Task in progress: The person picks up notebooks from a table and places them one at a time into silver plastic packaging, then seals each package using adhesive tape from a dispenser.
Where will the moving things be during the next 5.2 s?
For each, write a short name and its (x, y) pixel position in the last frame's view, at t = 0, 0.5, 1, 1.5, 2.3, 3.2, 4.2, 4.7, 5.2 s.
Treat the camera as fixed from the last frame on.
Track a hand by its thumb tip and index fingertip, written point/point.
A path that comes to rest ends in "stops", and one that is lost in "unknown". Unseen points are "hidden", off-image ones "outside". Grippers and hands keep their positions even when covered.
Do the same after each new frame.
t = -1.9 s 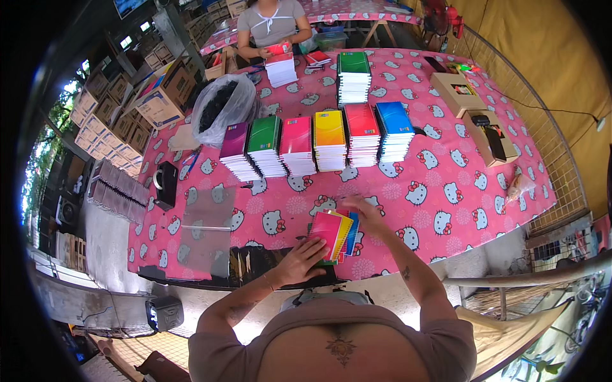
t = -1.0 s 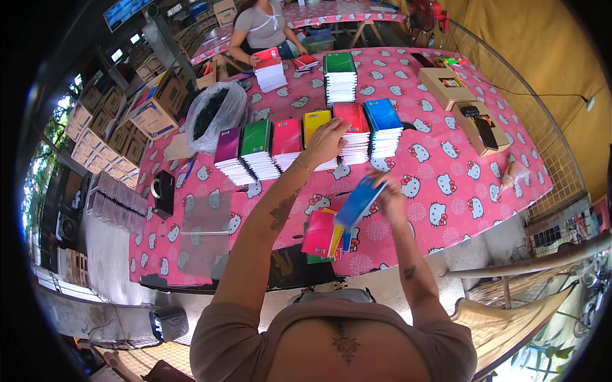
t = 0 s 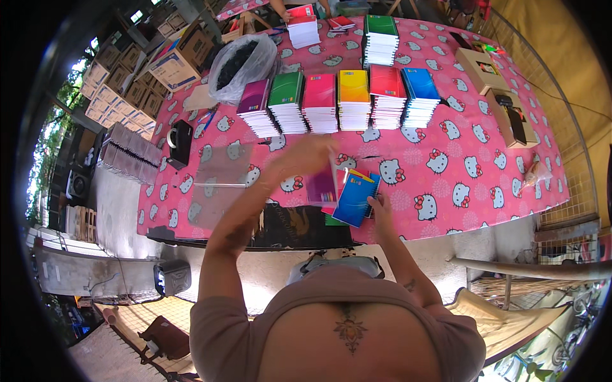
stack of assorted spiral notebooks: (344, 199) (346, 200) (348, 201) (387, 211) (408, 205) (374, 201) (374, 196) (370, 196) (374, 201)
blue spiral notebook: (356, 198) (353, 203) (355, 202) (392, 212) (409, 211) hidden hidden hidden hidden
purple spiral notebook: (321, 183) (338, 192) (294, 203) (294, 203) (294, 203) (294, 203) (378, 194) (373, 191) (430, 192)
blue spiral notebook: (420, 83) (420, 83) (420, 83) (420, 83) (427, 86) (381, 201) (365, 213) (372, 200) (372, 200)
red spiral notebook: (386, 80) (386, 80) (386, 80) (386, 80) (386, 80) (386, 80) (386, 80) (386, 80) (380, 144)
left hand: (327, 156)/(337, 149) (338, 194)/(333, 179) (324, 164)/(318, 145) (416, 113)/(416, 91) (416, 100)/(422, 94) (384, 172)/(388, 167) (374, 185)/(386, 164) (380, 102)/(380, 86) (379, 128)/(380, 119)
right hand: (370, 197)/(376, 190) (345, 188)/(356, 184) (359, 193)/(359, 188) (401, 202)/(398, 196) (417, 204)/(423, 196) (380, 187)/(393, 182) (388, 177)/(384, 175) (376, 188)/(394, 176) (432, 193)/(438, 183)

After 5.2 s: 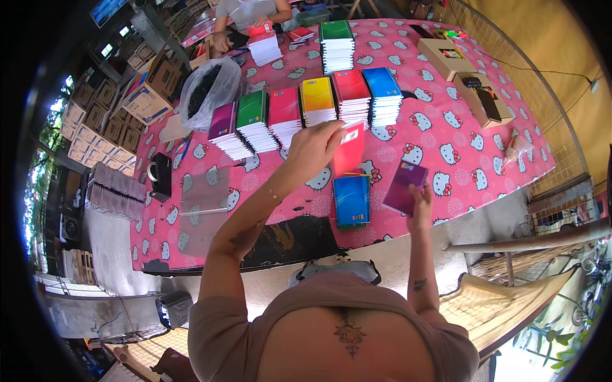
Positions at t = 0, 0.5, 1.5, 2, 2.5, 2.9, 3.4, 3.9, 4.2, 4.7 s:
stack of assorted spiral notebooks: (352, 203) (352, 203) (343, 202) (279, 217) (275, 223) (277, 228) (279, 223) (201, 213) (205, 211) (207, 209)
purple spiral notebook: (405, 187) (419, 170) (329, 197) hidden hidden hidden hidden hidden hidden hidden
red spiral notebook: (348, 149) (362, 200) (355, 192) hidden hidden hidden hidden hidden hidden hidden
left hand: (344, 133)/(345, 124) (375, 174)/(362, 171) (328, 207)/(329, 192) (283, 237)/(270, 206) (282, 242)/(270, 206) (277, 245)/(267, 209) (287, 239)/(273, 205) (195, 203)/(200, 212) (200, 202)/(202, 213) (194, 206)/(200, 209)
right hand: (412, 187)/(417, 177) (427, 176)/(433, 164) (344, 193)/(350, 185) (304, 220)/(312, 189) (279, 238)/(296, 200) (279, 244)/(288, 212) (281, 235)/(286, 209) (214, 213)/(219, 211) (219, 207)/(222, 212) (227, 203)/(232, 207)

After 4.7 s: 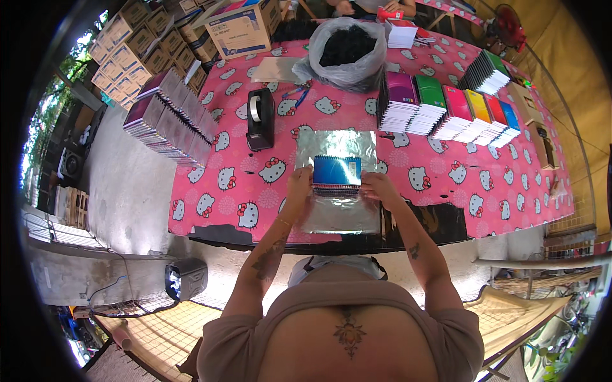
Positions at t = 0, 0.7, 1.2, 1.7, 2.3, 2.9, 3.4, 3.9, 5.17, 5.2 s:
left hand: (308, 168)/(312, 173) (307, 197)/(305, 192) (312, 153)/(311, 152) (338, 140)/(337, 137) (329, 150)/(331, 145) (332, 179)/(333, 172) (259, 149)/(256, 148) (253, 147)/(254, 148) (300, 172)/(300, 160) (288, 164)/(286, 154)
right hand: (365, 174)/(362, 179) (370, 201)/(369, 195) (329, 204)/(331, 184) (335, 204)/(332, 184) (333, 201)/(327, 181) (338, 191)/(342, 168) (346, 189)/(343, 175) (346, 191)/(343, 177) (365, 160)/(357, 153) (362, 173)/(356, 162)

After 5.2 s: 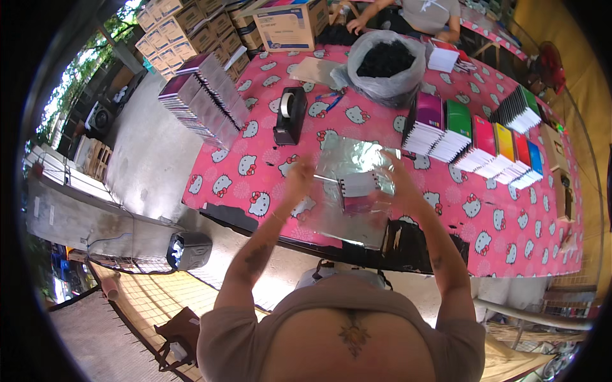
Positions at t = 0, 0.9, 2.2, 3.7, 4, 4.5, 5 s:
stack of assorted spiral notebooks: (359, 191) (347, 192) (361, 201) (360, 196) (351, 195) (366, 199) (364, 205)
left hand: (310, 162)/(310, 152) (336, 184)/(344, 173) (351, 199)/(358, 183) (360, 182)/(359, 169) (355, 174)/(351, 172) (363, 204)/(350, 176) (326, 165)/(327, 154)
right hand: (377, 186)/(374, 174) (344, 203)/(345, 184) (368, 201)/(366, 184) (372, 184)/(382, 172) (371, 181)/(381, 171) (365, 208)/(355, 201) (380, 192)/(381, 179)

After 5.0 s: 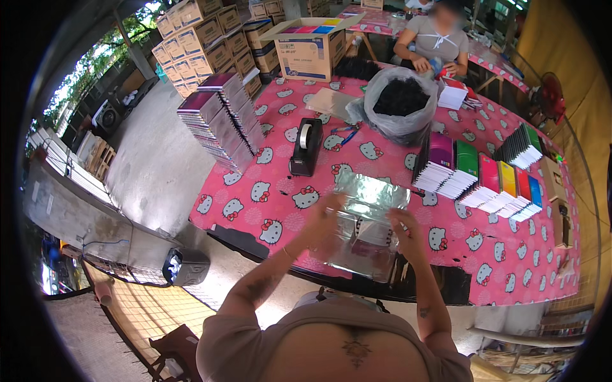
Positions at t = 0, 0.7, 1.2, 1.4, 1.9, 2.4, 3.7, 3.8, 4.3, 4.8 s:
stack of assorted spiral notebooks: (371, 239) (332, 243) (345, 248) (356, 251) (374, 254) (382, 263) (369, 254) stops
clear plastic wrapping sheet: (370, 235) (332, 239) (345, 245) (356, 247) (375, 250) (383, 258) (370, 250) stops
left hand: (335, 200)/(336, 190) (294, 161)/(292, 157) (326, 205)/(330, 200) (353, 222)/(362, 214) (373, 227)/(380, 222) (367, 239)/(381, 212) (314, 178)/(305, 168) (296, 162)/(291, 160) (279, 170)/(278, 172) (362, 228)/(361, 225)
right hand: (388, 227)/(389, 215) (356, 238)/(360, 225) (354, 237)/(360, 223) (352, 239)/(359, 224) (365, 259)/(365, 237) (375, 213)/(376, 198) (370, 239)/(377, 226) (371, 239)/(378, 226) (370, 239)/(378, 227) (370, 242)/(383, 222)

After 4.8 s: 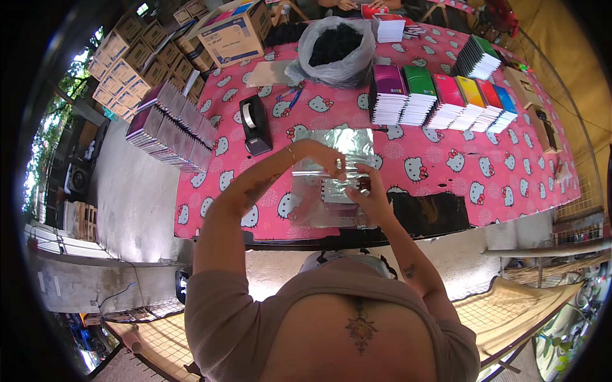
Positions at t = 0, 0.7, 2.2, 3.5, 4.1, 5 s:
stack of assorted spiral notebooks: (340, 195) (201, 201) (287, 152) stops
clear plastic wrapping sheet: (340, 191) (201, 201) (287, 152) stops
blue spiral notebook: (505, 99) (505, 99) (480, 182) (476, 205) hidden hidden
red spiral notebook: (489, 95) (489, 95) (493, 163) (456, 183) hidden hidden
yellow spiral notebook: hidden hidden (487, 95) (488, 96) (488, 185) hidden
yellow spiral notebook: hidden hidden hidden hidden (483, 157) (478, 182)
red spiral notebook: hidden hidden hidden (505, 99) (505, 99) (481, 188)
green spiral notebook: hidden hidden hidden (448, 83) (448, 83) (470, 179)
left hand: (340, 179)/(339, 177) (206, 195)/(204, 204) (501, 150)/(497, 141) (454, 117)/(456, 94) (467, 186)/(475, 175) (489, 151)/(473, 149)
right hand: (351, 190)/(359, 167) (333, 191)/(338, 167) (486, 183)/(487, 178) (480, 117)/(479, 106) (483, 200)/(482, 194) (477, 184)/(475, 177)

